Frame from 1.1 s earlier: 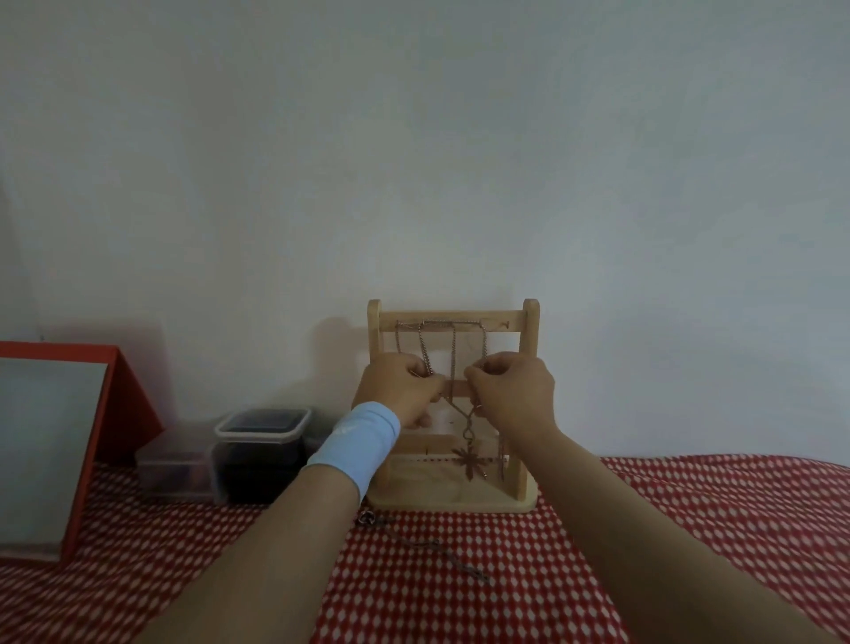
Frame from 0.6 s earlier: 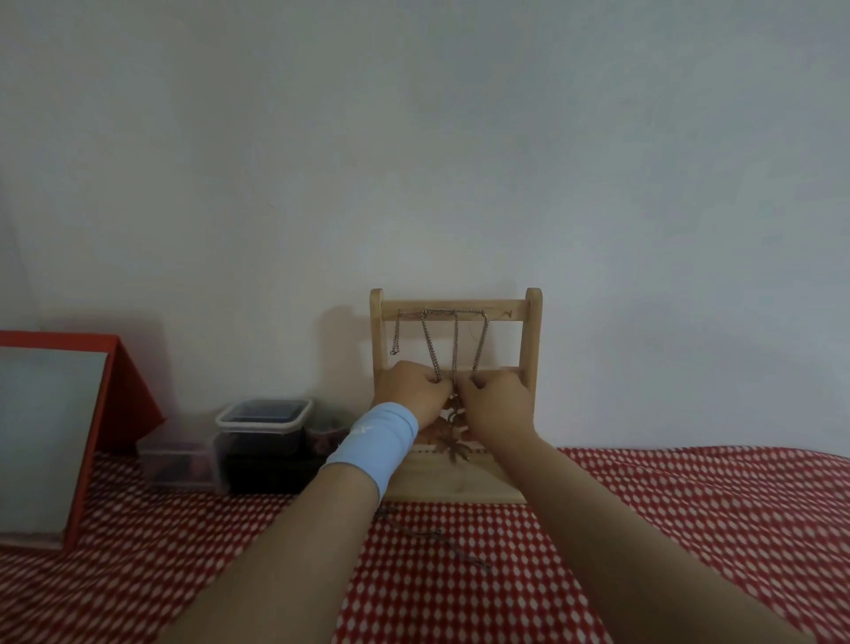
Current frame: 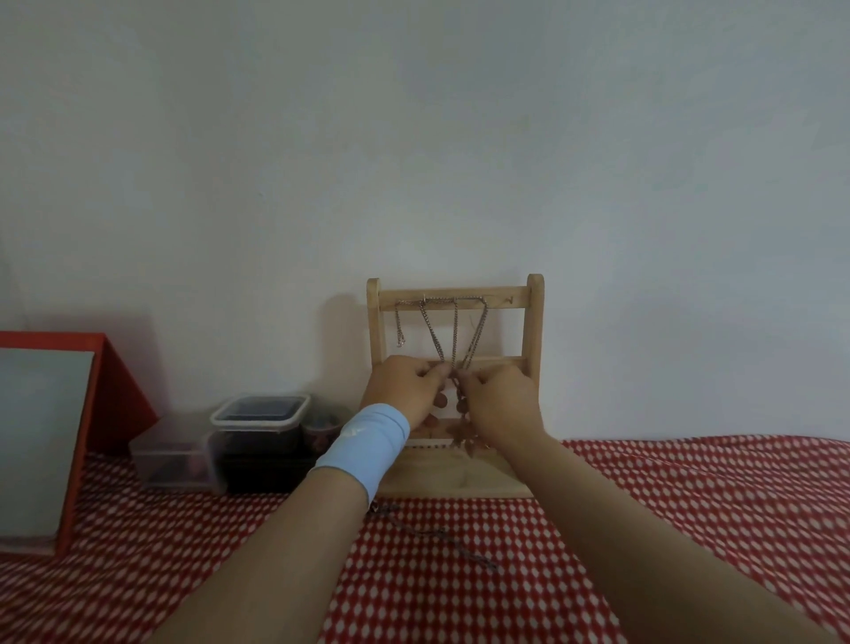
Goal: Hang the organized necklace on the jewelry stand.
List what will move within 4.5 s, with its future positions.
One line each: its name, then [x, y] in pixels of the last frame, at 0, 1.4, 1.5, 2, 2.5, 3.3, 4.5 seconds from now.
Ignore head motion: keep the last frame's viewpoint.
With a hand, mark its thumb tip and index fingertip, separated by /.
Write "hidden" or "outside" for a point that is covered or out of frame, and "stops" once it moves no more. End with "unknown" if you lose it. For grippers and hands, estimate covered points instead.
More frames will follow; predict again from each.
silver chain necklace with leaf-shaped pendant: [456, 374] [485, 361] stops
thin silver necklace with ring pendant: [428, 534] [376, 490] [364, 497] [301, 498] [324, 487] [386, 510] [508, 329]
left hand: [445, 364]/[448, 388] [392, 459]/[392, 481] [390, 459]/[379, 486] [293, 372]/[277, 407] [250, 360]/[254, 379] [408, 383]/[418, 383] [468, 280]/[471, 318]
right hand: [462, 369]/[462, 402] [403, 455]/[397, 477] [406, 448]/[396, 468] [408, 473]/[427, 496] [417, 428]/[431, 449] [395, 356]/[411, 336] [539, 280]/[521, 302]

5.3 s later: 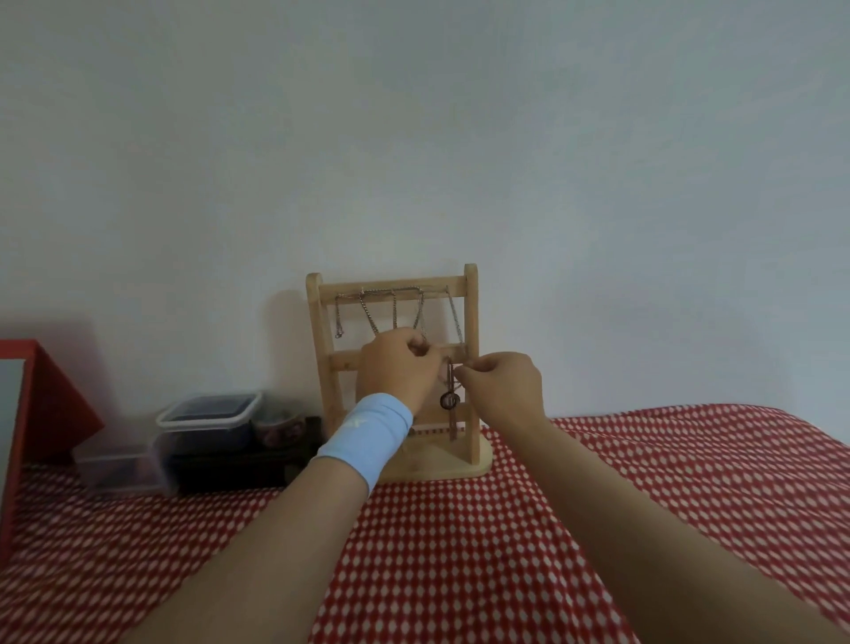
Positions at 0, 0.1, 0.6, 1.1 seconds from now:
left hand: [429, 349]/[432, 364] [435, 362]/[429, 388] [441, 368]/[442, 400] [442, 364]/[437, 394]
right hand: [462, 368]/[461, 385] [461, 366]/[463, 390] [451, 367]/[467, 409] [454, 401]/[452, 422]

